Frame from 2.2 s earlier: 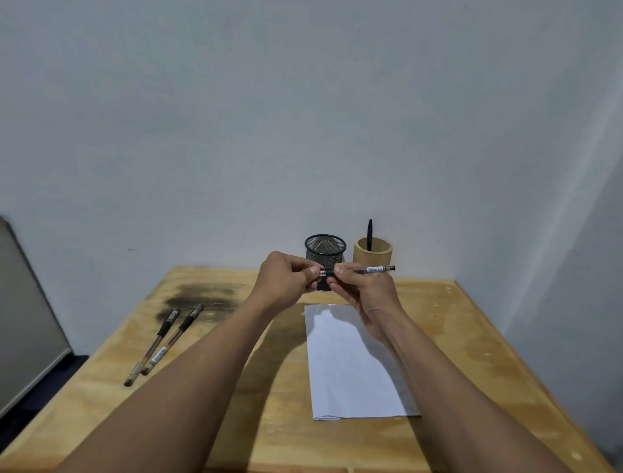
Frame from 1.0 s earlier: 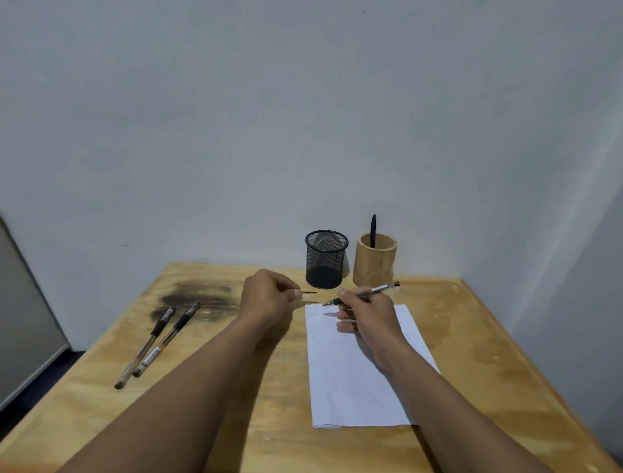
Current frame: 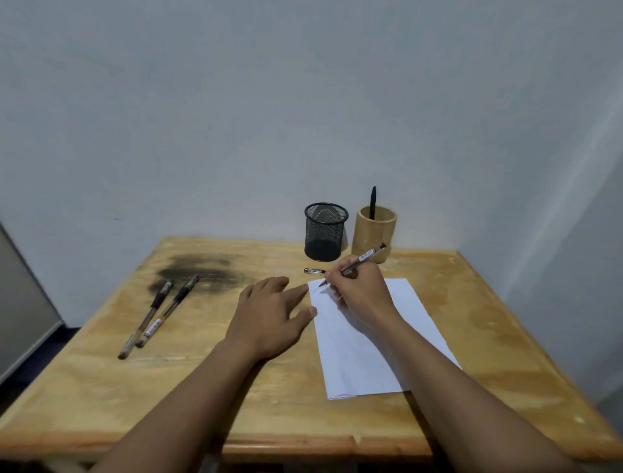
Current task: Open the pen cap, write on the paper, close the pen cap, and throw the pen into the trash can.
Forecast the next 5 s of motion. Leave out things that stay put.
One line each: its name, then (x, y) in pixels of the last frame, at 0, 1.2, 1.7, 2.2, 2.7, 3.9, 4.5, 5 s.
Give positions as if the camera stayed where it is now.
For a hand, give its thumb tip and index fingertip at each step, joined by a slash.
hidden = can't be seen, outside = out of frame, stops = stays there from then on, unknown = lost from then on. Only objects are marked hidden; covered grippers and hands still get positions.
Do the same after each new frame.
black-grip gel pen: (353, 265) (349, 274) (354, 272) (374, 260) (371, 249) (371, 232) (368, 234) (357, 219)
clear pen cap: (314, 271) (314, 271) (314, 271) (314, 271) (315, 271) (328, 237) (328, 235) (325, 226)
left hand: (312, 305)/(309, 283) (311, 304)/(307, 281) (311, 304)/(307, 281) (306, 294)/(308, 277) (306, 267)/(308, 267) (317, 237)/(323, 233) (317, 234)/(322, 228) (311, 226)/(319, 222)
right hand: (333, 271)/(331, 283) (323, 281)/(327, 288) (332, 280)/(335, 288) (349, 264)/(350, 274) (353, 248)/(351, 250) (354, 233)/(354, 230) (353, 231)/(346, 232) (359, 225)/(365, 225)

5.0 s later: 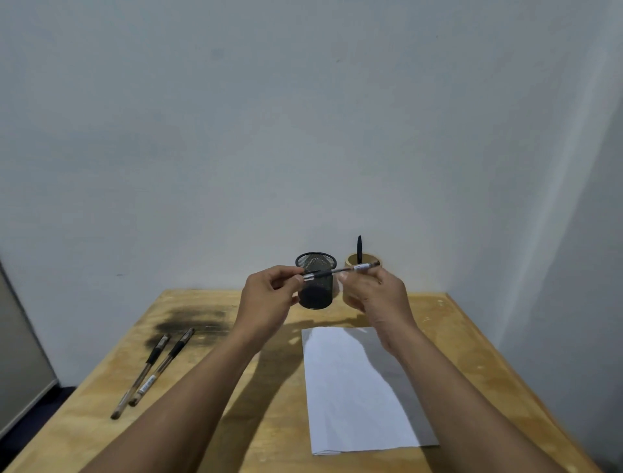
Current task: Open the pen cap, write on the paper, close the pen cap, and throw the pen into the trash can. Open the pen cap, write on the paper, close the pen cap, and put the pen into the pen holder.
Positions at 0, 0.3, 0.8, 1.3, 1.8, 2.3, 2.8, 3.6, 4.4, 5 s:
black-grip gel pen: (340, 270) (345, 277) (387, 282) (552, 345) (598, 462) outside hidden hidden hidden hidden
clear pen cap: (311, 277) (315, 279) (359, 278) (514, 331) (561, 434) hidden hidden hidden hidden hidden
left hand: (298, 278)/(304, 274) (303, 278)/(309, 274) (351, 285)/(346, 268) (514, 375)/(483, 374) (547, 419)/(519, 379) (567, 434)/(530, 377) (565, 434)/(526, 377) (414, 327)/(388, 317) (157, 375)/(148, 365) (158, 379)/(156, 371)
right hand: (341, 275)/(347, 274) (347, 274)/(366, 244) (393, 283)/(379, 275) (564, 346)/(551, 340) (602, 465)/(594, 457) outside outside (482, 331)/(485, 319) (199, 358)/(193, 338) (184, 354)/(177, 357)

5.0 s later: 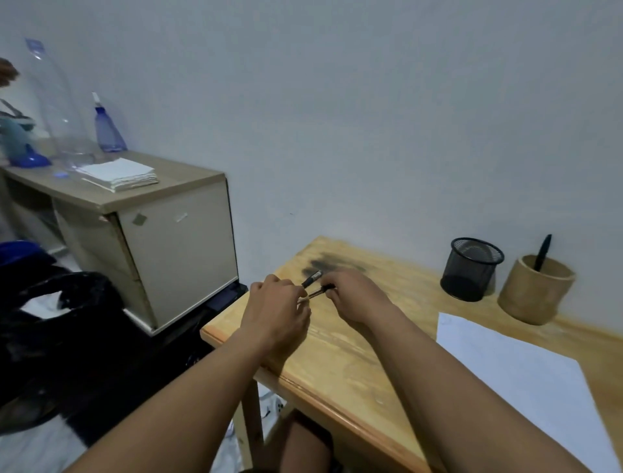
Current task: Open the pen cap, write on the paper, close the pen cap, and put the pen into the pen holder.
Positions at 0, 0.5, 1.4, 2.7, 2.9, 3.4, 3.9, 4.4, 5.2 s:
black-grip gel pen: (311, 295) (328, 287) (522, 287) (546, 319) (524, 328) (518, 332) (514, 327) (494, 331) (496, 332)
clear pen cap: hidden hidden (472, 293) (448, 301) (445, 306) stops
left hand: (310, 299)/(308, 293) (308, 288)/(313, 284) (466, 295)/(469, 290) (443, 295)/(451, 297) (440, 299)/(442, 294) (439, 295)/(438, 293) (444, 345)/(445, 321) (449, 352)/(446, 319) (450, 353)/(446, 319)
right hand: (330, 289)/(323, 290) (347, 289)/(341, 290) (490, 288)/(491, 289) (511, 306)/(503, 310) (496, 315)/(485, 322) (491, 321)/(481, 329) (483, 321)/(476, 328) (461, 326)/(466, 338) (463, 327)/(469, 338)

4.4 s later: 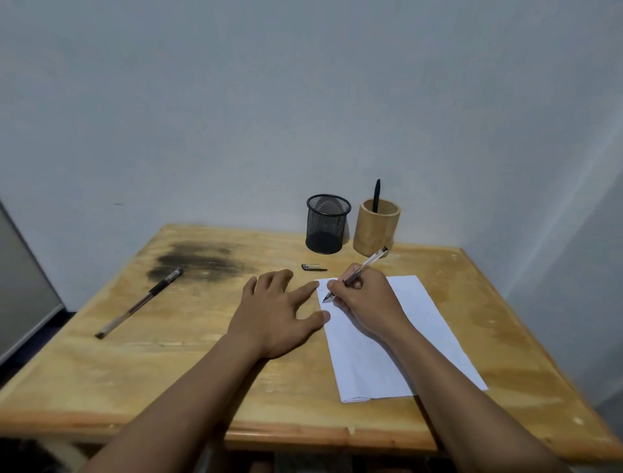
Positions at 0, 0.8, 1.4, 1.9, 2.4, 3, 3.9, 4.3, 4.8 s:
black-grip gel pen: (355, 275) (357, 276) (363, 275) (365, 273) (380, 259) (376, 244) (379, 238) (369, 228) (361, 198)
clear pen cap: (313, 267) (313, 267) (313, 267) (313, 267) (313, 267) (320, 253) (336, 242) (330, 232) (338, 191)
left hand: (324, 309)/(316, 278) (325, 309)/(317, 277) (325, 309)/(317, 276) (325, 309)/(316, 275) (318, 290)/(317, 264) (310, 253)/(314, 253) (324, 241)/(332, 241) (320, 230)/(325, 231) (320, 186)/(327, 188)
right hand: (329, 280)/(335, 289) (332, 280)/(338, 288) (338, 280)/(344, 289) (341, 282)/(345, 287) (354, 257)/(352, 269) (360, 241)/(355, 245) (355, 237)/(356, 237) (353, 231)/(348, 247) (358, 201)/(349, 196)

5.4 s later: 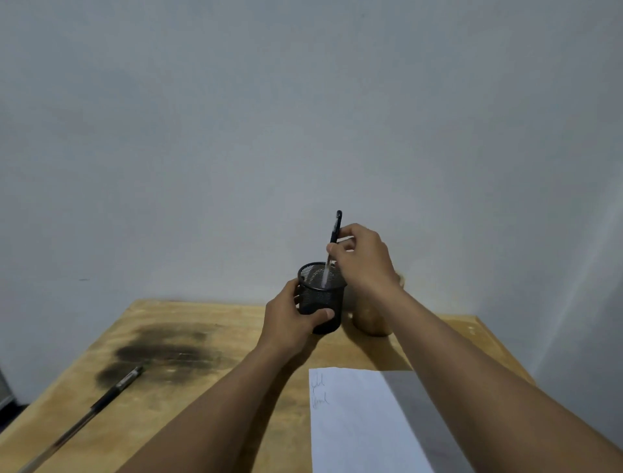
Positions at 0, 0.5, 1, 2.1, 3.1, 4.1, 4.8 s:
black-grip gel pen: (331, 251) (316, 289) stops
clear pen cap: (338, 220) (309, 259) stops
black-grip gel pen: (83, 421) (83, 421) (83, 421) (164, 348) (356, 333) (357, 338) (353, 344)
clear pen cap: (129, 377) (129, 377) (129, 377) hidden (309, 338) (315, 340) (310, 346)
left hand: (329, 314)/(311, 284) (330, 317)/(309, 287) (214, 351)/(199, 320) (91, 376)/(94, 341) (296, 341)/(303, 340) stops
right hand: (332, 240)/(333, 235) (324, 256)/(326, 247) (246, 311)/(247, 291) (177, 367)/(174, 372) (324, 333)/(324, 338) (332, 336)/(330, 344) (329, 340)/(323, 347)

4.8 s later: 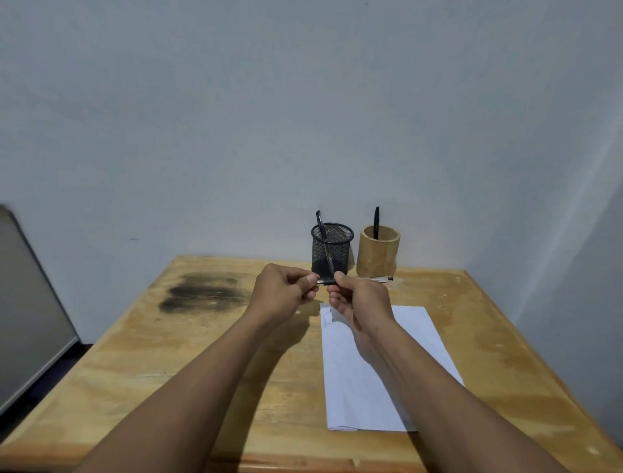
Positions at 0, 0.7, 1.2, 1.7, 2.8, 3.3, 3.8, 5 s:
black-grip gel pen: (354, 281) (355, 279) (355, 274) (380, 287) (355, 291) (358, 308) stops
clear pen cap: (320, 282) (321, 281) (319, 278) (297, 279) (309, 299) stops
left hand: (312, 276)/(318, 277) (312, 277)/(318, 279) (311, 276)/(317, 277) (289, 276)/(295, 277) (312, 330)/(306, 316) (318, 343)/(317, 316) (319, 348)/(318, 315) (319, 348)/(317, 314)
right hand: (335, 276)/(330, 282) (336, 276)/(331, 282) (337, 270)/(331, 278) (362, 282)/(357, 290) (339, 287)/(333, 297) (334, 310)/(342, 321) (330, 312)/(337, 319) (337, 314)/(343, 322)

